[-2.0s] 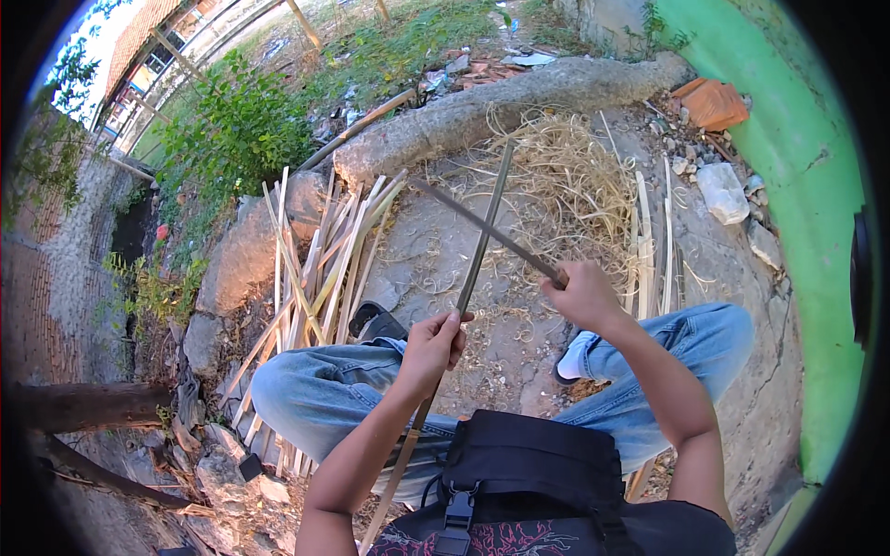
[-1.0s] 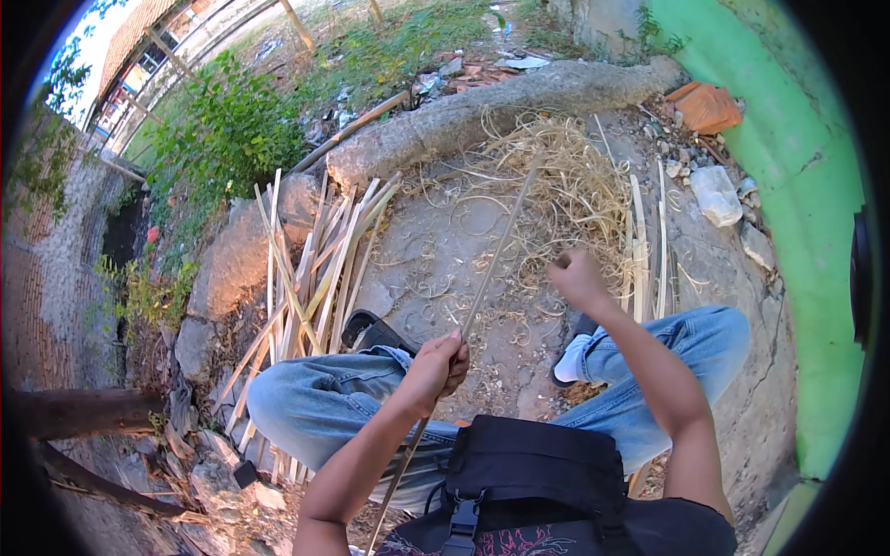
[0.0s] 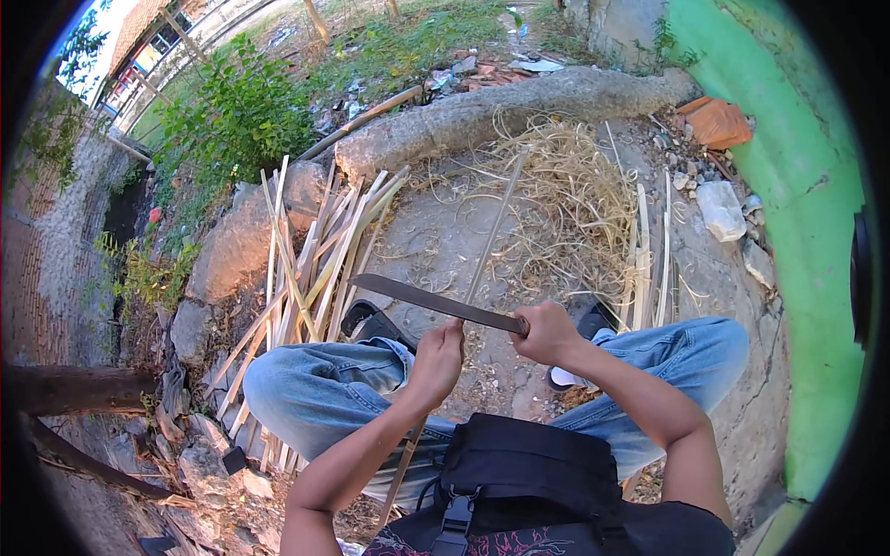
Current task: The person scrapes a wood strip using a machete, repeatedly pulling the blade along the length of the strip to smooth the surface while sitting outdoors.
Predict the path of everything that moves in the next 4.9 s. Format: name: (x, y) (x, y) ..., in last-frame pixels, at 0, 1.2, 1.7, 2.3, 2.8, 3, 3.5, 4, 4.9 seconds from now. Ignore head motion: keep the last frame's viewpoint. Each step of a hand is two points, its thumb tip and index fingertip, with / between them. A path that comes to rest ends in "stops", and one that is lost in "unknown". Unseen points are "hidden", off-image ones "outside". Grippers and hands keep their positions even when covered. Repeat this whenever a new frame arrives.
dark-bladed machete: (448, 306) (438, 295) (484, 239) (542, 216) (453, 288) (478, 254) (577, 224) (470, 269) (442, 306)
left hand: (455, 316)/(453, 344) (463, 312)/(474, 331) (458, 327)/(459, 338) (456, 326)/(470, 349) (450, 326)/(459, 350) (449, 326)/(456, 351) (449, 319)/(456, 339) (450, 322)/(452, 345) (447, 317)/(447, 345)
right hand: (515, 327)/(522, 327) (511, 320)/(520, 313) (539, 280)/(546, 278) (560, 249)/(563, 252) (520, 308)/(528, 304) (536, 280)/(543, 277) (568, 239)/(574, 245) (534, 287)/(539, 284) (519, 320)/(529, 317)

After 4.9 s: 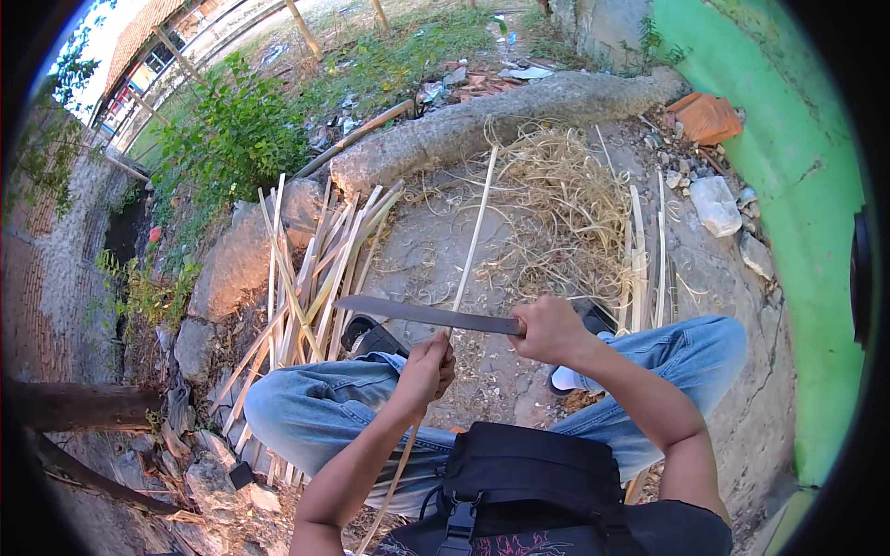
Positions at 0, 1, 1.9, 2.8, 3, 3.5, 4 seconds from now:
dark-bladed machete: (438, 317) (567, 157) (649, 164) (581, 175) (527, 188) (445, 313) (606, 234)
long thin wood strip: (448, 334) (472, 337) (504, 336) (490, 351) (474, 336) (452, 339) (443, 339)
left hand: (443, 328)/(445, 355) (466, 343)/(468, 361) (487, 364)/(489, 377) (492, 343)/(511, 352) (474, 333)/(483, 356) (459, 332)/(464, 351) (444, 341)/(448, 358)
right hand: (514, 328)/(525, 324) (559, 211)/(555, 236) (609, 194)/(609, 206) (550, 233)/(553, 239) (541, 251)/(559, 268) (518, 318)/(523, 315) (601, 245)/(607, 257)

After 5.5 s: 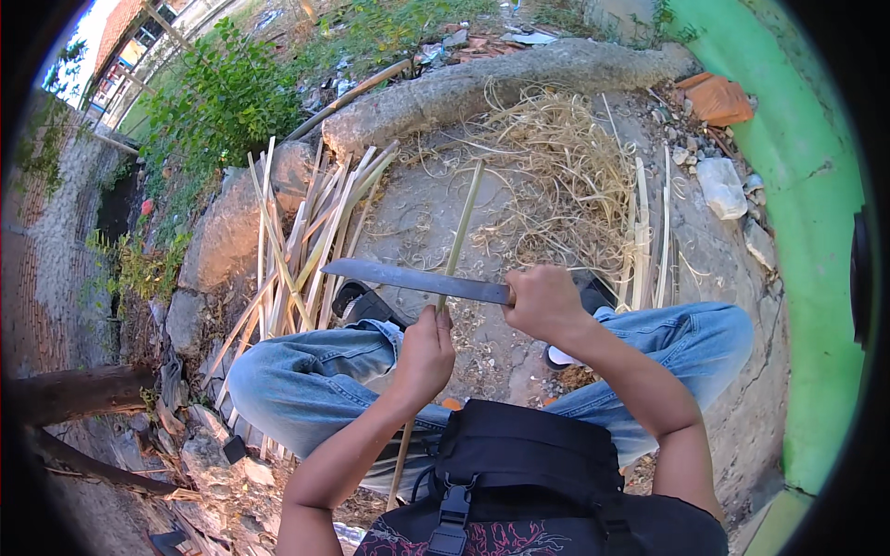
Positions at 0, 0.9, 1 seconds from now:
right hand: (511, 289)/(518, 283) (505, 312)/(515, 306) (505, 312)/(515, 306)

